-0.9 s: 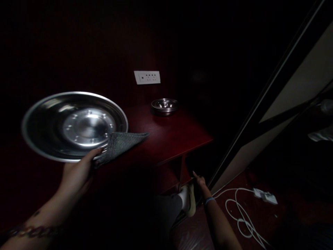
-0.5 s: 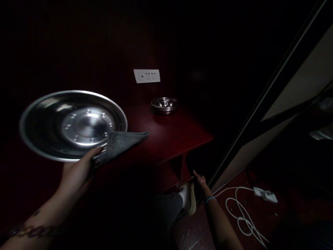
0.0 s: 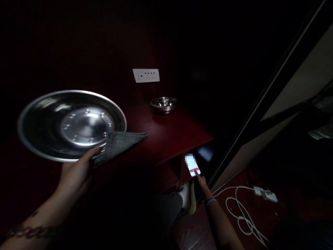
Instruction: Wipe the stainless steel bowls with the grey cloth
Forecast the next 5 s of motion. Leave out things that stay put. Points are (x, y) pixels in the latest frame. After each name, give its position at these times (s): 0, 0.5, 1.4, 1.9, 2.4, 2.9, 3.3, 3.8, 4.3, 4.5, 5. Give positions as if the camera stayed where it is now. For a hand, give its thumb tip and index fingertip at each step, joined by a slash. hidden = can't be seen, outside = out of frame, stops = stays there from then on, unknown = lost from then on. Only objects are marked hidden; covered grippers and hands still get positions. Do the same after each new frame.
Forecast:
large stainless steel bowl: (72, 126) (72, 126) (72, 126) (74, 126) (82, 125) (84, 125) (93, 124) (92, 125) (102, 125) (104, 125) (121, 121)
grey cloth: (118, 144) (118, 143) (119, 143) (121, 142) (126, 140) (125, 140) (128, 138) (139, 138) (131, 132) (130, 137) (138, 137)
left hand: (104, 147)/(98, 146) (106, 147)/(97, 143) (106, 147)/(97, 143) (105, 146)/(98, 143) (107, 146)/(100, 141) (107, 145)/(102, 141) (109, 145)/(106, 139) (105, 144)/(98, 139) (111, 143)/(105, 137) (109, 144)/(105, 137) (119, 143)/(113, 133)

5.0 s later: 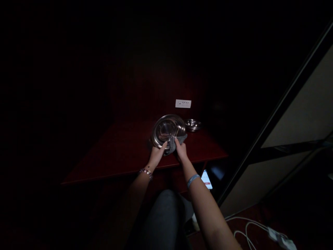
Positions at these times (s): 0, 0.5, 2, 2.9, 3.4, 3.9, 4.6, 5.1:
large stainless steel bowl: (169, 131) (169, 135) (175, 132) (165, 135) (164, 136) (169, 142) (166, 137) (164, 136)
grey cloth: (174, 143) (179, 142) (186, 139) (166, 129) (167, 143) (167, 128) (171, 147) (162, 148)
left hand: (167, 144)/(164, 137) (163, 146)/(161, 140) (164, 144)/(162, 140) (160, 146)/(158, 139) (158, 148)/(154, 139) (159, 143)/(160, 142) (157, 141)/(157, 139) (151, 140)/(154, 139)
right hand: (175, 139)/(173, 140) (177, 140)/(176, 141) (185, 136)/(184, 135) (166, 145)/(162, 133) (169, 151)/(167, 151) (175, 138)/(164, 136) (168, 155)/(168, 150) (164, 159)/(156, 148)

